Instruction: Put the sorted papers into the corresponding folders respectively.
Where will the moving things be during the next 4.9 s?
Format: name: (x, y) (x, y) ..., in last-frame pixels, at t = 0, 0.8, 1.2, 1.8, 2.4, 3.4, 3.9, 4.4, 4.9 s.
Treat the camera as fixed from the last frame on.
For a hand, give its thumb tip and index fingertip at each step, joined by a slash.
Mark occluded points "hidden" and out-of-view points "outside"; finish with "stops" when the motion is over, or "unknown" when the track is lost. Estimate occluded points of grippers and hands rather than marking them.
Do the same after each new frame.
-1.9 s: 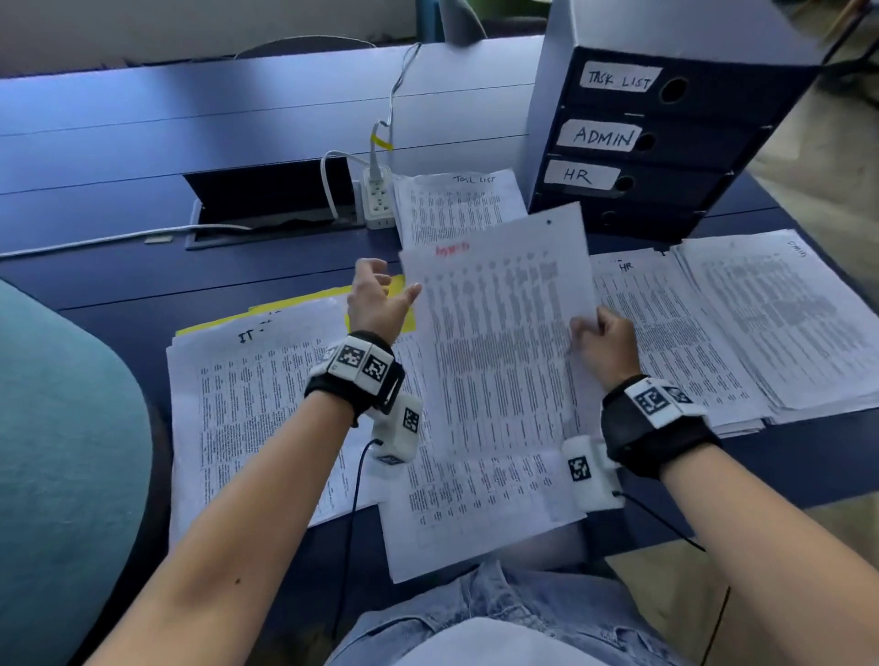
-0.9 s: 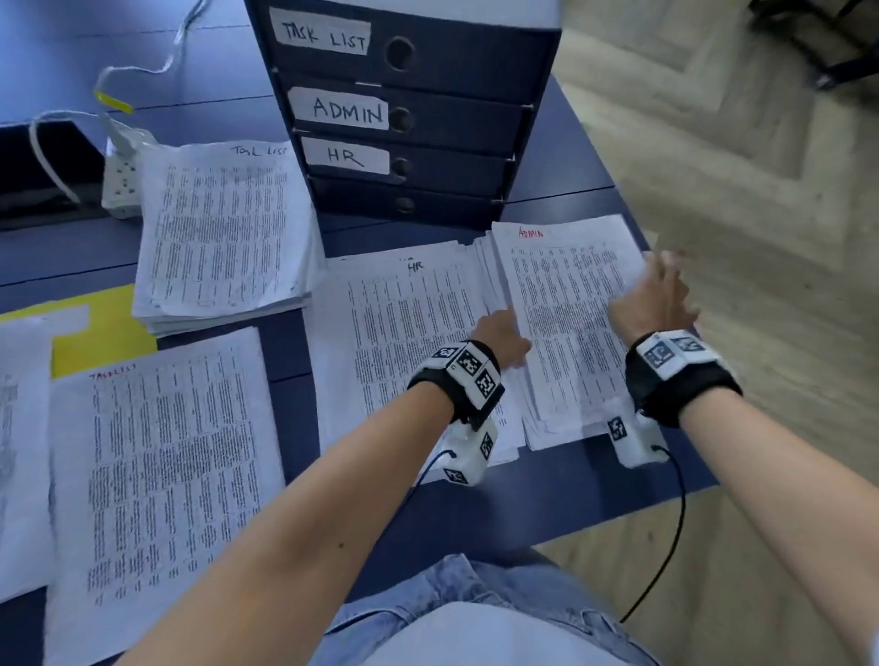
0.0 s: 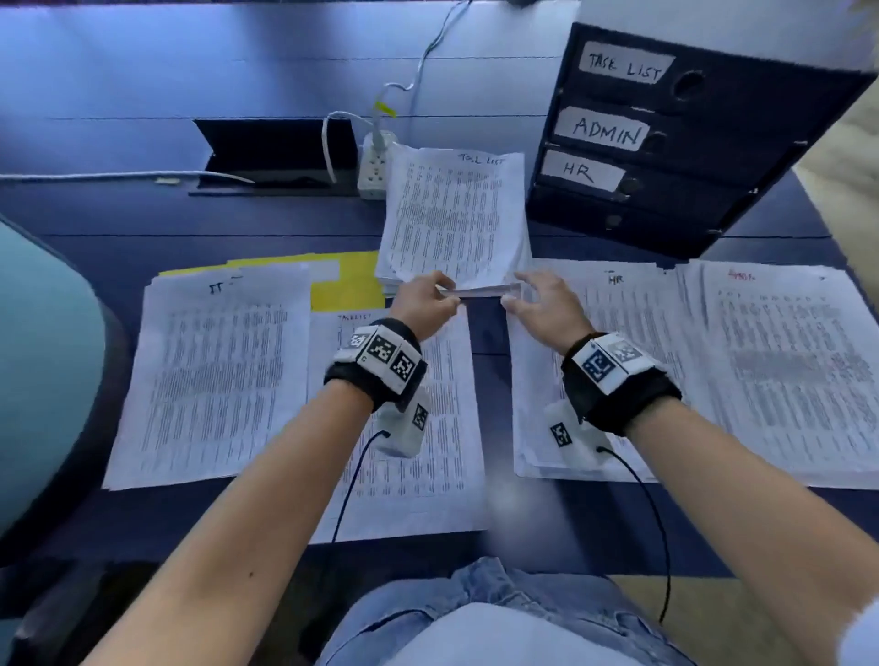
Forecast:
printed sheets with red TASKLIST heading: (402, 423) (402, 423) (376, 423) (386, 430) (377, 431) (364, 424) (410, 200) (449, 211) (455, 218)
left hand: (454, 299)/(453, 289) (366, 384)/(360, 305) (350, 301)/(346, 337) (342, 319)/(349, 309) (369, 312)/(347, 343) (280, 253)/(354, 299) (365, 229)/(365, 224) (408, 229)/(410, 229) (360, 253)/(371, 248)
right hand: (502, 296)/(514, 271) (391, 396)/(414, 319) (391, 390)/(391, 307) (394, 381)/(384, 328) (397, 397)/(376, 319) (391, 346)/(387, 344) (447, 116)/(485, 48) (434, 262)/(452, 239) (411, 277)/(430, 249)

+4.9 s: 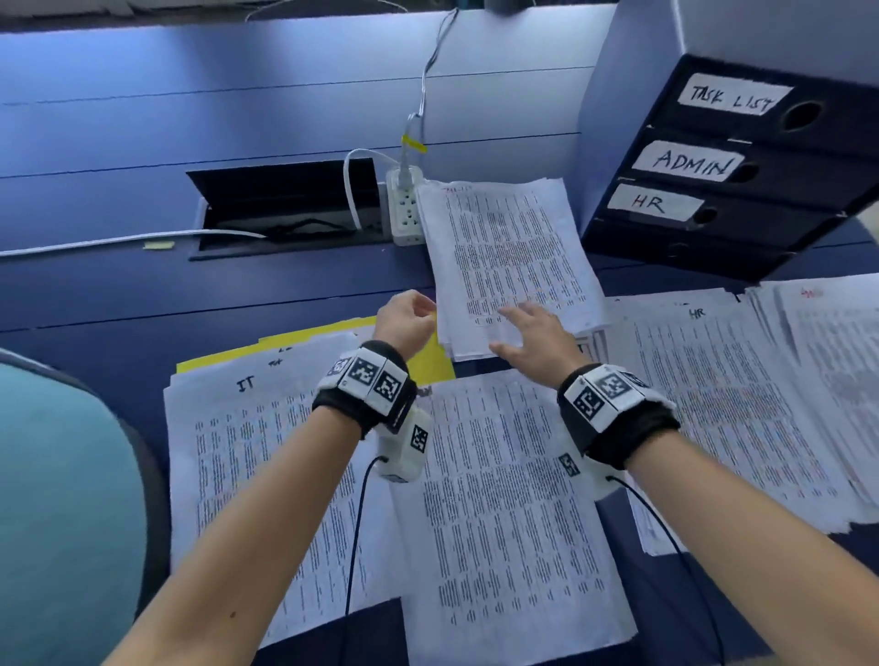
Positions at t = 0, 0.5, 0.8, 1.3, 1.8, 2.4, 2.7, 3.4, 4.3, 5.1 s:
printed sheets with black ADMIN heading: (505, 501) (502, 504) (502, 512) (505, 516) (512, 510) (510, 513) stops
left hand: (425, 318)/(432, 308) (428, 395)/(438, 387) (450, 380)/(449, 436) (426, 404)/(421, 386) (416, 385)/(415, 393) (427, 388)/(418, 398) (432, 393)/(426, 420) (414, 404)/(433, 394) (434, 406)/(431, 421) (432, 445)/(439, 439)
right hand: (491, 340)/(500, 302) (478, 494)/(472, 393) (490, 466)/(479, 425) (482, 462)/(458, 445) (459, 462)/(461, 390) (456, 442)/(462, 418) (490, 482)/(489, 479) (482, 500)/(454, 449) (486, 468)/(455, 398) (494, 483)/(457, 407)

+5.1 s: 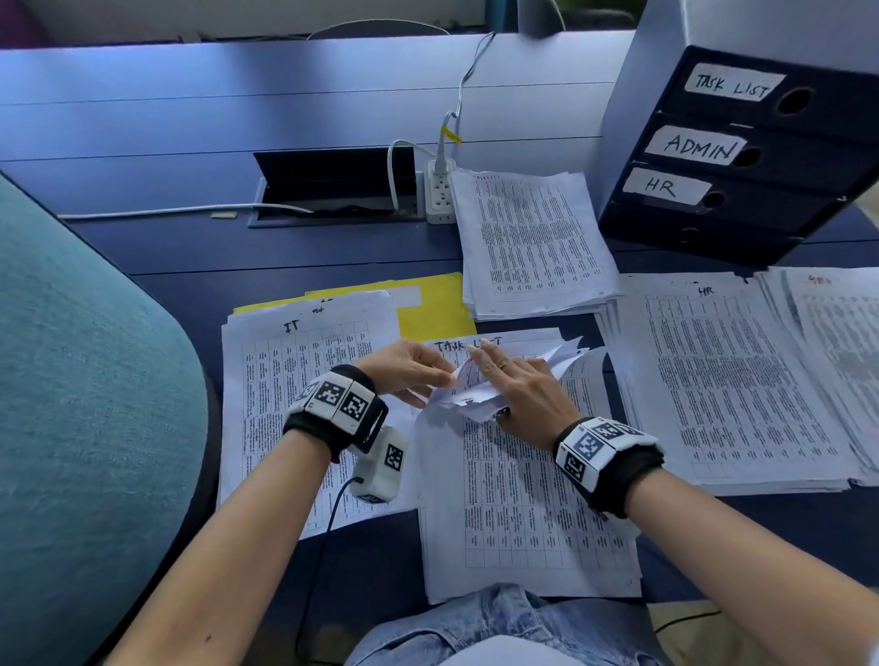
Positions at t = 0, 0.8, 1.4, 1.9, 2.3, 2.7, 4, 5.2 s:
printed sheets with black ADMIN heading: (523, 470) (524, 472) (527, 480) (572, 330) (620, 379) (800, 287) outside (866, 364)
left hand: (454, 378)/(460, 377) (427, 370)/(436, 357) (484, 382)/(478, 372) (465, 261)/(470, 258) (477, 320)/(480, 299) (548, 250)/(540, 228) (799, 342)/(796, 321) (458, 393)/(443, 334)
right hand: (508, 426)/(477, 354) (498, 435)/(484, 412) (509, 361)/(517, 355) (646, 278)/(661, 275) (647, 317)/(664, 311) (727, 308)/(731, 301) (863, 390)/(860, 358) (504, 424)/(510, 352)

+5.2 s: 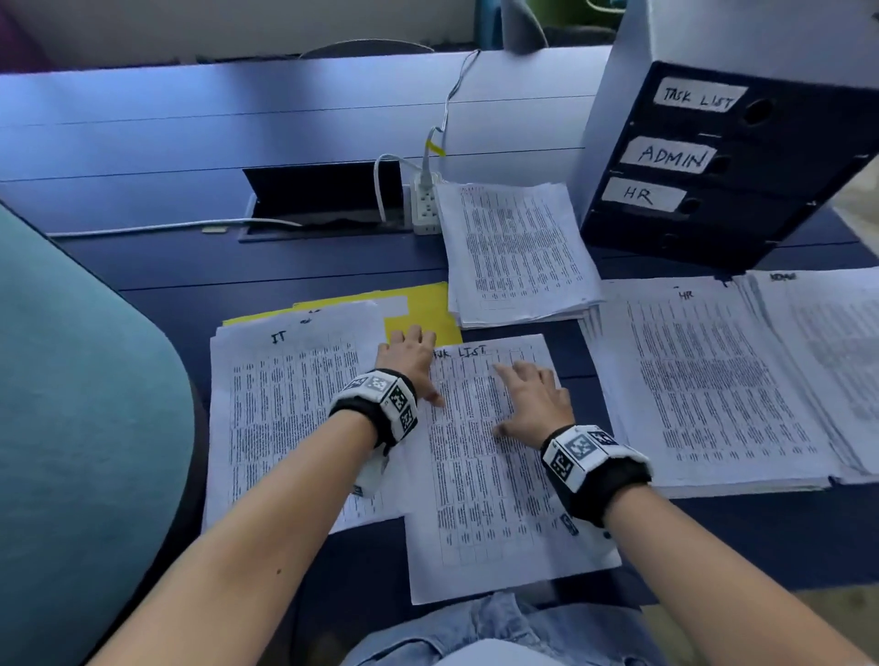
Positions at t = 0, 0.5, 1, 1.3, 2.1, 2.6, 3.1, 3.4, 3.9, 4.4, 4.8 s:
printed sheets with black TASK LIST heading: (494, 460) (497, 458) (496, 469) (498, 464) (498, 465) (498, 471) (497, 468) (498, 474) (506, 316) (516, 218) (521, 239)
left hand: (445, 400)/(430, 342) (444, 370)/(439, 347) (430, 358)/(433, 343) (436, 348)/(443, 346) (443, 347)/(437, 359) (428, 318)/(440, 361) (432, 356)/(427, 343) (439, 346)/(436, 345) (462, 320)/(461, 319) (460, 225)/(459, 215) (478, 271)/(467, 263)
right hand: (490, 430)/(495, 358) (492, 424)/(480, 330) (503, 407)/(479, 381) (496, 410)/(477, 332) (506, 407)/(479, 338) (531, 460)/(492, 413) (520, 455)/(473, 373) (510, 445)/(485, 413) (545, 233)/(573, 195) (591, 277)/(590, 271) (605, 261)/(597, 253)

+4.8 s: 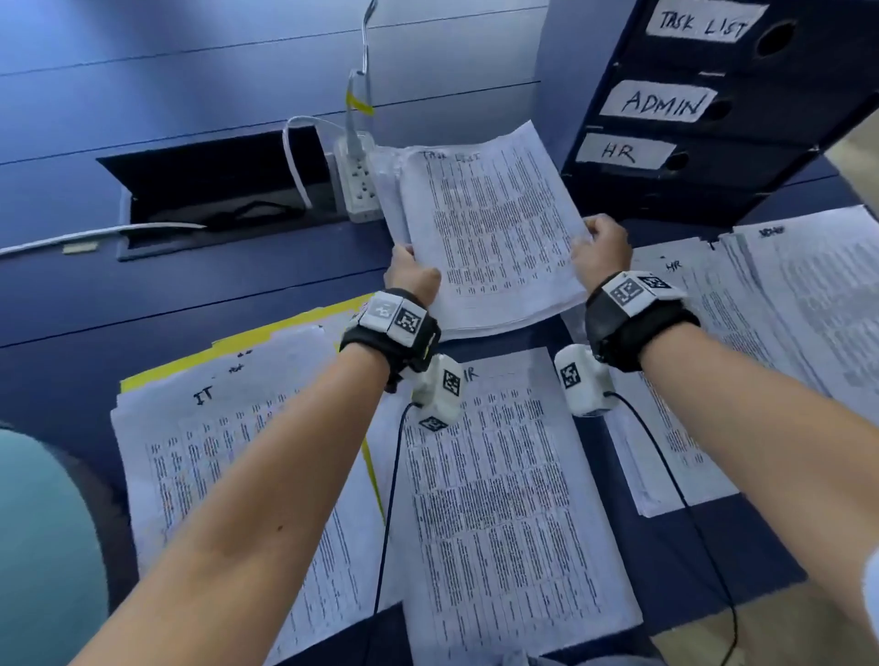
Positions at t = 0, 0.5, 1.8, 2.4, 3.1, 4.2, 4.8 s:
printed sheets with black TASK LIST heading: (488, 231) (475, 239) (492, 262) stops
printed sheets with HR heading: (505, 497) (505, 497) (499, 478) (499, 476) (486, 479) (493, 481) (495, 481)
left hand: (439, 272)/(423, 258) (421, 285)/(413, 262) (422, 370)/(416, 400) (398, 400)/(407, 362) (468, 442)/(458, 396) (464, 443)/(455, 406) (461, 440)/(459, 412)
right hand: (586, 241)/(574, 230) (556, 256)/(561, 215) (488, 450)/(474, 368) (484, 456)/(473, 399) (477, 359)/(461, 396) (473, 380)/(464, 416) (470, 389)/(458, 417)

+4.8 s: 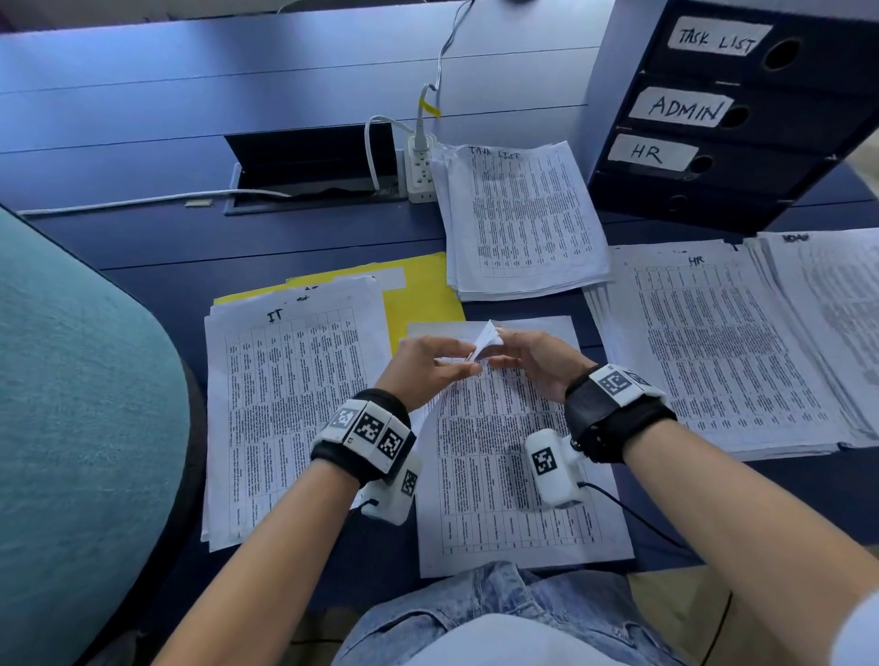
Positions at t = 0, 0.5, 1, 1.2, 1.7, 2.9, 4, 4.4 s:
printed sheets with HR heading: (508, 442) (509, 439) (513, 440) (515, 441) (511, 452) (522, 424) (716, 340) (705, 343)
left hand: (479, 368)/(481, 349) (439, 354)/(451, 346) (448, 356)/(459, 343) (449, 355)/(471, 344) (427, 345)/(423, 314) (476, 285)/(480, 305) (632, 338)/(621, 303) (560, 335)/(548, 307)
right hand: (492, 330)/(479, 350) (522, 361)/(523, 339) (539, 378)/(514, 376) (520, 383)/(523, 372) (518, 421)/(504, 412) (538, 316)/(535, 316) (806, 320)/(806, 276) (740, 319)/(761, 272)

